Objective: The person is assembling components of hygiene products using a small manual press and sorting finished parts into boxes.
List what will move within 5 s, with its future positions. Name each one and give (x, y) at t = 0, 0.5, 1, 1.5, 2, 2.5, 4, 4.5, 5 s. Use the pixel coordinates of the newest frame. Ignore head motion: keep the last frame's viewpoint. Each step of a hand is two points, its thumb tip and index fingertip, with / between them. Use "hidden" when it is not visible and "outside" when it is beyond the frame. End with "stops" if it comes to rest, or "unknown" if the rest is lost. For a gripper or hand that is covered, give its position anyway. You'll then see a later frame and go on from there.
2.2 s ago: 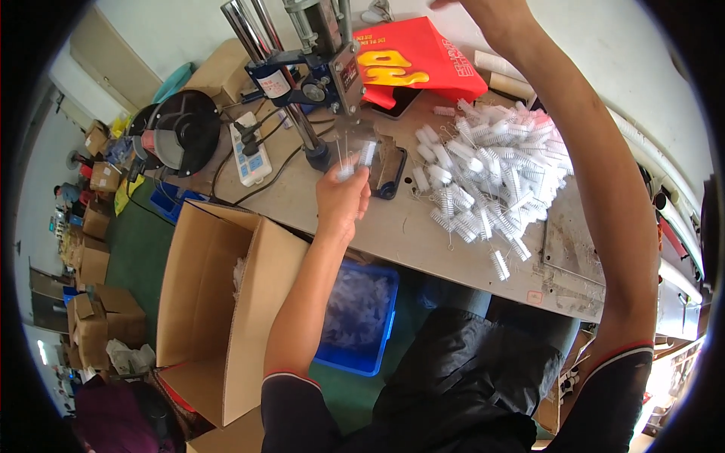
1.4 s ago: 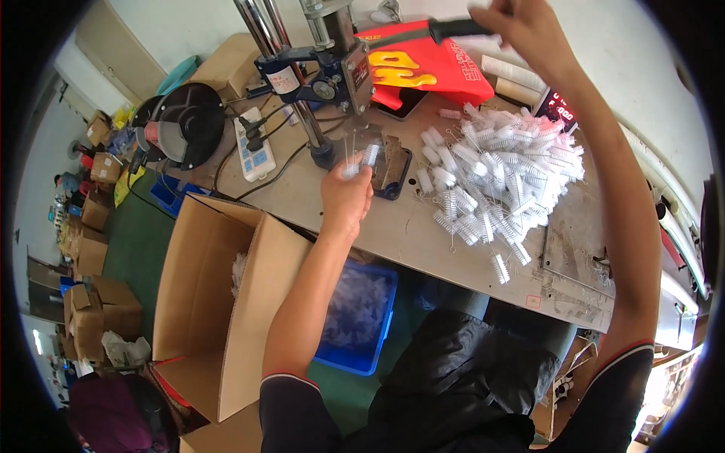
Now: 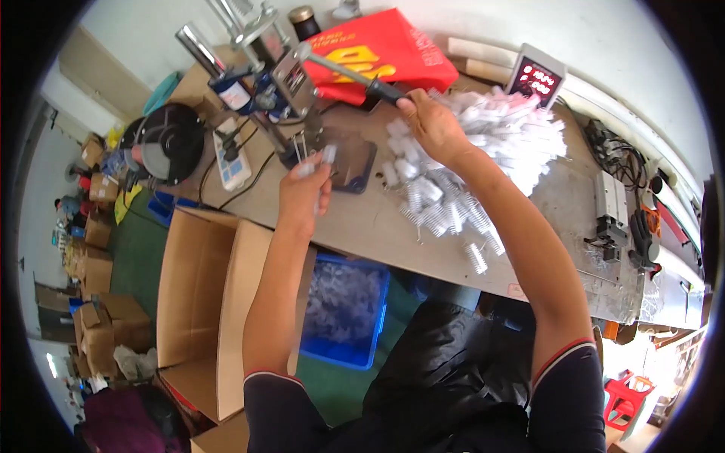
press lever with black grip: (381, 89) outside stops
bunch of white wire brushes: (304, 169) (292, 189) (192, 273) (237, 281) (470, 288) (538, 265) (567, 222) (571, 222) (564, 221)
small white wire brush: (328, 155) (317, 166) (201, 249) hidden hidden hidden hidden hidden hidden
small white wire brush: hidden hidden hidden hidden hidden (542, 296) (599, 255) stops
left hand: (329, 165)/(327, 155) (312, 184)/(311, 173) (200, 263)/(201, 259) (256, 271)/(262, 274) (486, 302)/(483, 303) (555, 283)/(550, 283) (579, 221)/(572, 220) (582, 221)/(575, 219) (577, 221)/(569, 217)
right hand: (401, 101)/(413, 105) (506, 40)/(511, 13) (505, 230)/(500, 216) (459, 266)/(455, 250) (502, 298)/(505, 295) (549, 322)/(549, 321) (596, 275)/(594, 282) (599, 274)/(596, 283) (598, 270)/(595, 278)

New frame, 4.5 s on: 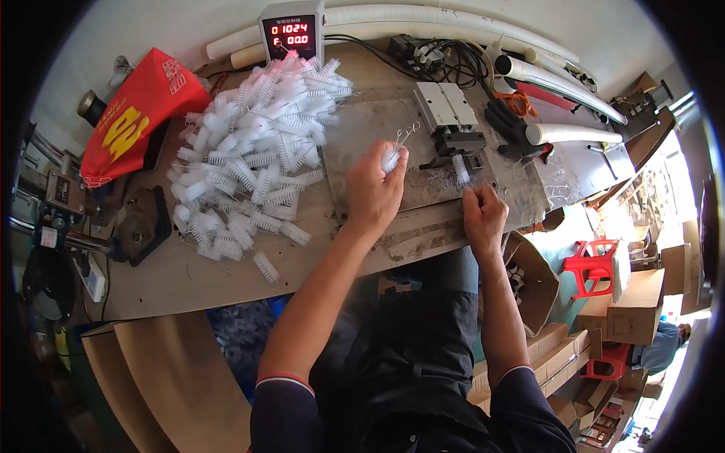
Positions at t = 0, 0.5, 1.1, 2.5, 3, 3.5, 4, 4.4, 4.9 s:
bunch of white wire brushes: (391, 159) (383, 161) (386, 165) (407, 196) (412, 203) (416, 193) (430, 200) (417, 193) (395, 175)
small white wire brush: (461, 170) (457, 169) (459, 180) (452, 182) (452, 187) (455, 175) (455, 181) (443, 158) (420, 132)
small white wire brush: hidden hidden hidden hidden hidden hidden hidden (446, 194) (453, 177)
left hand: (404, 151)/(397, 152) (399, 153)/(390, 154) (404, 156)/(395, 157) (416, 190)/(426, 184) (410, 192)/(428, 186) (410, 189)/(430, 176) (413, 192)/(433, 179) (406, 184)/(420, 167) (398, 161)/(400, 153)
right hand: (469, 191)/(472, 202) (465, 188)/(467, 197) (456, 186)/(460, 197) (458, 188)/(458, 174) (461, 190)/(457, 187) (469, 187)/(470, 174) (458, 214)/(456, 207) (478, 215)/(477, 213) (465, 204)/(465, 205)

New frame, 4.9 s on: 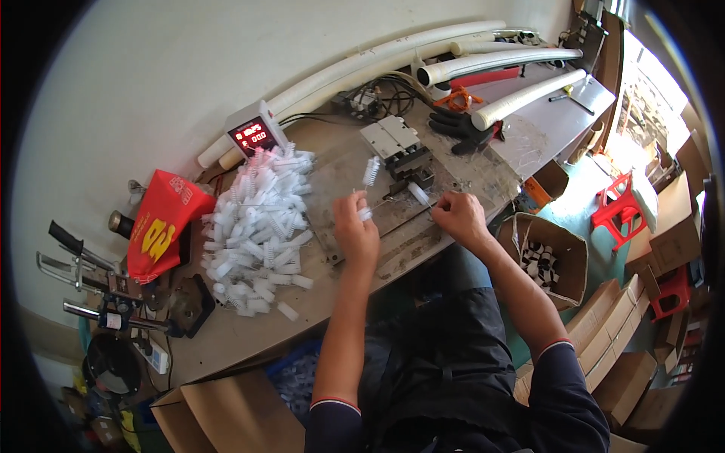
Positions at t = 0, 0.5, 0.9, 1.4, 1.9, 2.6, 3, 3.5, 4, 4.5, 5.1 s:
bunch of white wire brushes: (365, 213) (365, 214) (366, 213) (367, 214) (369, 215) (395, 213) (382, 216) (372, 230) (346, 250) (200, 440) outside
small white wire brush: (370, 171) (372, 171) (372, 171) (373, 171) (387, 182) (415, 190) (398, 183) (386, 194) (343, 213) (172, 419) (197, 435)
small white wire brush: (418, 194) (415, 189) (417, 186) (417, 186) (421, 195) (420, 196) (419, 197) (408, 200) (404, 206) (410, 207) (412, 200)
left hand: (362, 201)/(362, 194) (363, 200)/(363, 195) (363, 200)/(363, 194) (363, 201)/(364, 196) (367, 200)/(365, 197) (396, 207)/(397, 200) (382, 212)/(388, 202) (387, 221)/(388, 220) (359, 233)/(361, 229) (196, 425)/(194, 421) outside/(194, 452)
right hand: (437, 212)/(440, 212) (429, 205)/(434, 208) (429, 202)/(434, 206) (428, 201)/(434, 205) (428, 190)/(433, 196) (429, 183)/(432, 191) (433, 180)/(430, 190) (417, 199)/(411, 195) (418, 200)/(412, 198) (427, 203)/(422, 201) (425, 195)/(421, 192)

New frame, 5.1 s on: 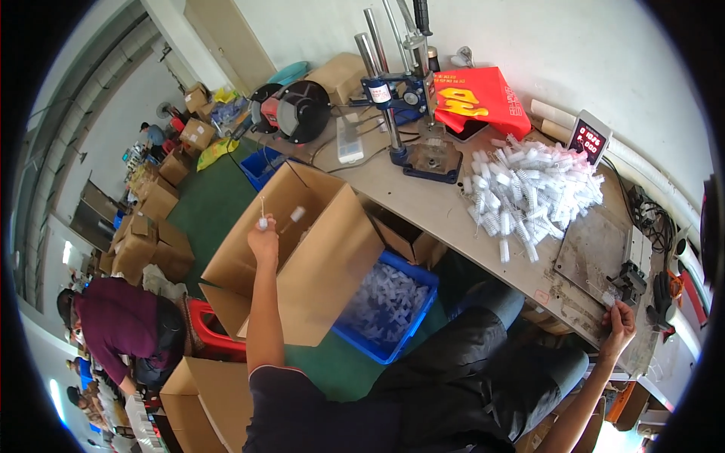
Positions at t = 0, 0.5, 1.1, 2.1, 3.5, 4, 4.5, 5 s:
press lever with black grip: (421, 16) (421, 16) hidden hidden (487, 108) (477, 118) (486, 105) (483, 117)
bunch of white wire brushes: (263, 223) (452, 268) (427, 225) (419, 170) (414, 164) stops
small white wire brush: (608, 299) (507, 261) (456, 200) (437, 153) stops
left hand: (274, 219)/(274, 217) (471, 262)/(475, 255) (446, 222)/(446, 221) (436, 167)/(435, 171) (432, 167)/(430, 170) stops
right hand: (616, 306)/(616, 302) (522, 265)/(519, 258) (518, 188)/(515, 175) outside (497, 112)/(512, 130) (490, 119)/(505, 134) (494, 112)/(504, 104) (491, 131)/(502, 130)

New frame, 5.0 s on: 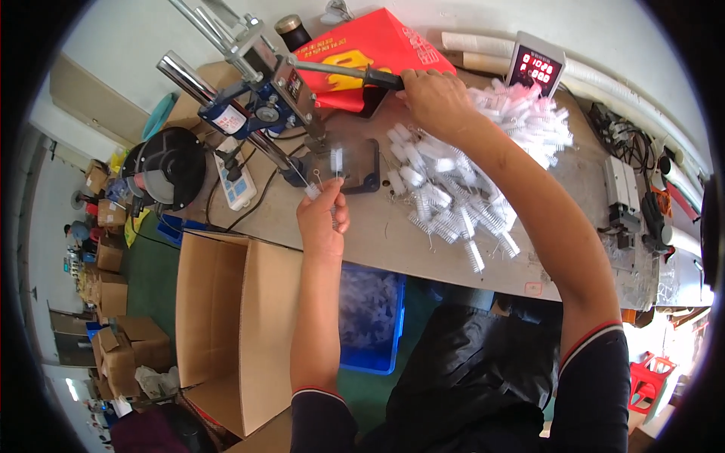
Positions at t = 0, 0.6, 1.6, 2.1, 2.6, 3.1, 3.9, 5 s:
press lever with black grip: (381, 78) outside stops
bunch of white wire brushes: (312, 191) (310, 206) (396, 276) (447, 320) (465, 323) (451, 308) (199, 331) (490, 311)
small white wire brush: (336, 160) (331, 163) (448, 258) (498, 281) (510, 280) (490, 269) (222, 313) hidden
left hand: (338, 182)/(336, 184) (335, 196)/(335, 194) (423, 263)/(423, 255) (460, 290)/(469, 284) (480, 301)/(488, 293) (471, 297)/(468, 289) (203, 327)/(201, 327) (498, 318)/(505, 300)
right hand: (400, 96)/(414, 89) (449, 41)/(441, 3) (470, 275)/(469, 261) (507, 288)/(505, 270) (521, 284)/(517, 277) (496, 269)/(497, 263) (501, 260)/(492, 257) (516, 313)/(515, 307)

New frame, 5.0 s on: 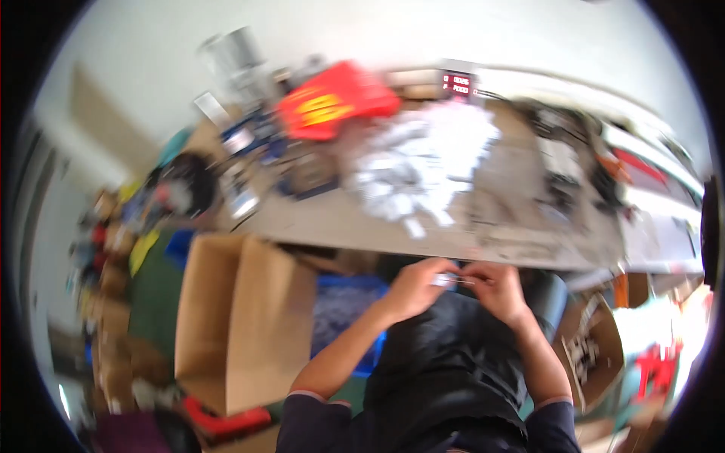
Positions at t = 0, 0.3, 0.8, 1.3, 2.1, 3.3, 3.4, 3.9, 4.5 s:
bunch of white wire brushes: (443, 280) (494, 289) (506, 197) (517, 206) (519, 204) (536, 209) (535, 209) (530, 214) (527, 224)
small white wire brush: hidden hidden (561, 218) (564, 216) (566, 213) hidden hidden (556, 199) (555, 211)
left hand: (449, 284)/(454, 268) (494, 288)/(512, 272) (525, 197)/(522, 199) (529, 200)/(526, 197) (527, 201)/(527, 195) (535, 207)/(538, 199) (535, 207)/(537, 201) (529, 206)/(532, 201) (528, 208)/(534, 204)
right hand: (468, 282)/(467, 277) (506, 296)/(512, 292) (562, 237)/(563, 239) (566, 233)/(566, 237) (567, 227)/(568, 232) (563, 215)/(563, 225) (562, 214)/(563, 223) (573, 213)/(569, 219) (564, 217)/(560, 214)

